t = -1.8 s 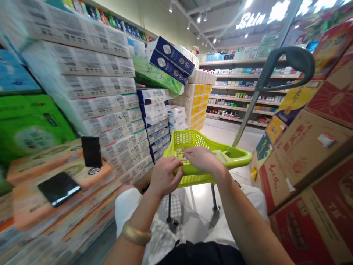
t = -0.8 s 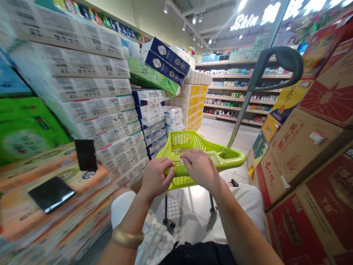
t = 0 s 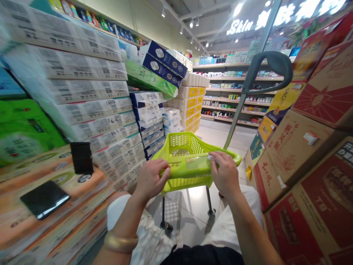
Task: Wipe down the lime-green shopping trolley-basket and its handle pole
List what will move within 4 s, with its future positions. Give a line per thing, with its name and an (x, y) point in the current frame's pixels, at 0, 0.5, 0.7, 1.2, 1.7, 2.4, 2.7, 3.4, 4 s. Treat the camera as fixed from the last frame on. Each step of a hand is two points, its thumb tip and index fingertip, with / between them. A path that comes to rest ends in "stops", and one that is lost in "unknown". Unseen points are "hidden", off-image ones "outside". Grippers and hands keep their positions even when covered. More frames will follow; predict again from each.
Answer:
white wipe: (210, 158) (207, 162) (186, 171) (183, 170) (186, 157) (208, 159) (209, 164) stops
left hand: (169, 168)/(168, 174) (170, 169)/(169, 174) (171, 169)/(170, 174) (171, 169)/(170, 174) (171, 170)/(170, 174) (162, 166)/(162, 173) (181, 170)/(182, 153) (193, 176)/(192, 156) (192, 178)/(192, 158)
right hand: (211, 158)/(206, 155) (209, 163)/(203, 158) (190, 174)/(185, 169) (185, 171)/(181, 166) (184, 157)/(182, 160) (208, 159)/(204, 157) (207, 165)/(206, 162) (210, 162)/(206, 159) (210, 162)/(207, 157)

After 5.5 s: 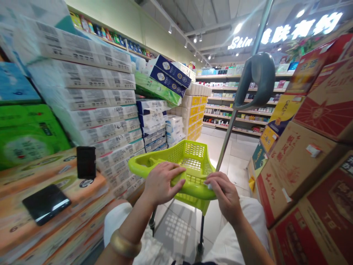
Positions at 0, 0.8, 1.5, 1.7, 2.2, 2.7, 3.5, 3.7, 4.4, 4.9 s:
lime-green shopping trolley with pole: (182, 171) (186, 169) (193, 170) (194, 169) (195, 170) (195, 169) (193, 168) (193, 168) (206, 167) (207, 170)
white wipe: (210, 185) (218, 158) (196, 158) (196, 155) (200, 155) (199, 153) (194, 141) (200, 135) (207, 115) (214, 61)
left hand: (186, 180)/(187, 171) (207, 183)/(205, 155) (189, 181)/(181, 154) (187, 180)/(182, 155) (179, 178)/(180, 156) (178, 177)/(180, 157) (180, 182)/(188, 173) (178, 182)/(188, 169) (174, 110)/(166, 91) (172, 96)/(173, 91)
right hand: (213, 180)/(205, 183) (222, 145)/(214, 144) (195, 141)/(188, 149) (193, 140)/(187, 147) (202, 142)/(194, 145) (192, 166)/(202, 145) (193, 154)/(196, 134) (197, 145)/(204, 125) (208, 114)/(201, 101) (212, 61)/(208, 41)

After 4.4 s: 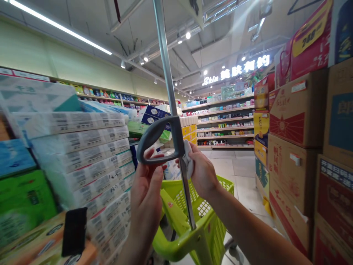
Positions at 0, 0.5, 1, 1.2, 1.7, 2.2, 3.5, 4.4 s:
lime-green shopping trolley with pole: (193, 211) (192, 215) (189, 215) (191, 216) (194, 215) (193, 215) (191, 216) (192, 218)
white wipe: (189, 158) (183, 123) (145, 139) (137, 142) (139, 145) (184, 129) (144, 154) (185, 143)
left hand: (159, 166)/(153, 150) (155, 158)/(157, 150) (153, 163)/(154, 152) (155, 163)/(156, 152) (153, 156)/(152, 146) (152, 155)/(150, 146) (121, 154)/(138, 148) (147, 154)/(150, 147)
right hand: (188, 158)/(182, 147) (181, 124)/(176, 112) (158, 144)/(136, 137) (150, 142)/(132, 137) (145, 148)/(131, 144) (180, 125)/(172, 119) (146, 176)/(125, 169) (180, 139)/(174, 132)

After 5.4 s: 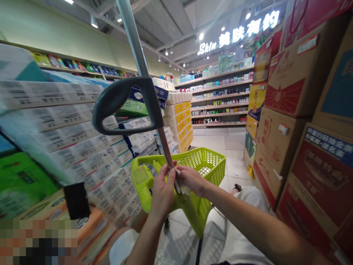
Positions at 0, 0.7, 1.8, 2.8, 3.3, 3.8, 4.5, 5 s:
white wipe: (181, 180) (186, 180) (184, 189) (173, 193) (171, 194) (169, 196) (184, 188) (190, 185)
left hand: (174, 168)/(176, 162) (177, 177)/(177, 171) (170, 182)/(168, 176) (165, 183)/(164, 178) (164, 183)/(163, 179) (163, 183)/(161, 177) (159, 188)/(150, 174) (179, 205)/(180, 184)
right hand: (176, 176)/(173, 174) (189, 184)/(182, 179) (187, 195)/(178, 188) (181, 199)/(172, 191) (175, 204)/(168, 194) (172, 197)/(168, 194) (185, 187)/(181, 187) (189, 187)/(185, 184)

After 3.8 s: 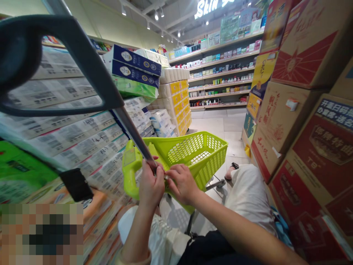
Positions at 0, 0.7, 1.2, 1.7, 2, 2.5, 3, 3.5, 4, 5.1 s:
lime-green shopping trolley with pole: (184, 162) (183, 163) (182, 163) (180, 164) (180, 164) (180, 167) stops
white wipe: (167, 177) (183, 169) (188, 165) (190, 164) (180, 172) (181, 172) (184, 171) (186, 170) (188, 170) (184, 172)
left hand: (160, 166)/(157, 159) (156, 170)/(144, 157) (178, 185)/(179, 166) (177, 182)/(177, 170) (176, 182)/(177, 172) (175, 185)/(176, 173) (175, 187)/(176, 175) stops
right hand: (170, 178)/(166, 175) (184, 168)/(180, 168) (187, 167)/(183, 165) (189, 166)/(185, 165) (182, 171)/(178, 170) (184, 171)/(180, 170) (185, 171)/(182, 171) (187, 169)/(185, 171) (187, 170)/(185, 171) (185, 173)/(182, 172)

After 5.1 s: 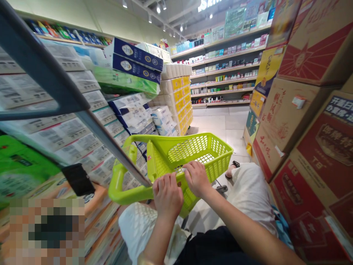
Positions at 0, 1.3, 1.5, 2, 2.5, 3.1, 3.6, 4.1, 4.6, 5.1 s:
lime-green shopping trolley with pole: (180, 166) (183, 161) stops
white wipe: (184, 169) (199, 165) (176, 173) (176, 171) (169, 171) (173, 171) (167, 174) (182, 166) (183, 167) (187, 167)
left hand: (174, 185)/(175, 174) (163, 186)/(158, 172) (156, 176)/(136, 164) (165, 175)/(144, 160) (161, 170)/(141, 156) (161, 173)/(148, 166) (162, 172)/(147, 166) (160, 169)/(150, 169) (158, 170)/(148, 169) (162, 178)/(156, 164)
right hand: (186, 170)/(183, 169) (200, 170)/(194, 162) (185, 178)/(177, 171) (182, 177)/(175, 172) (170, 174)/(166, 168) (163, 183)/(163, 184) (169, 177)/(163, 173) (184, 170)/(176, 165) (180, 170)/(178, 167) (189, 173)/(183, 167)

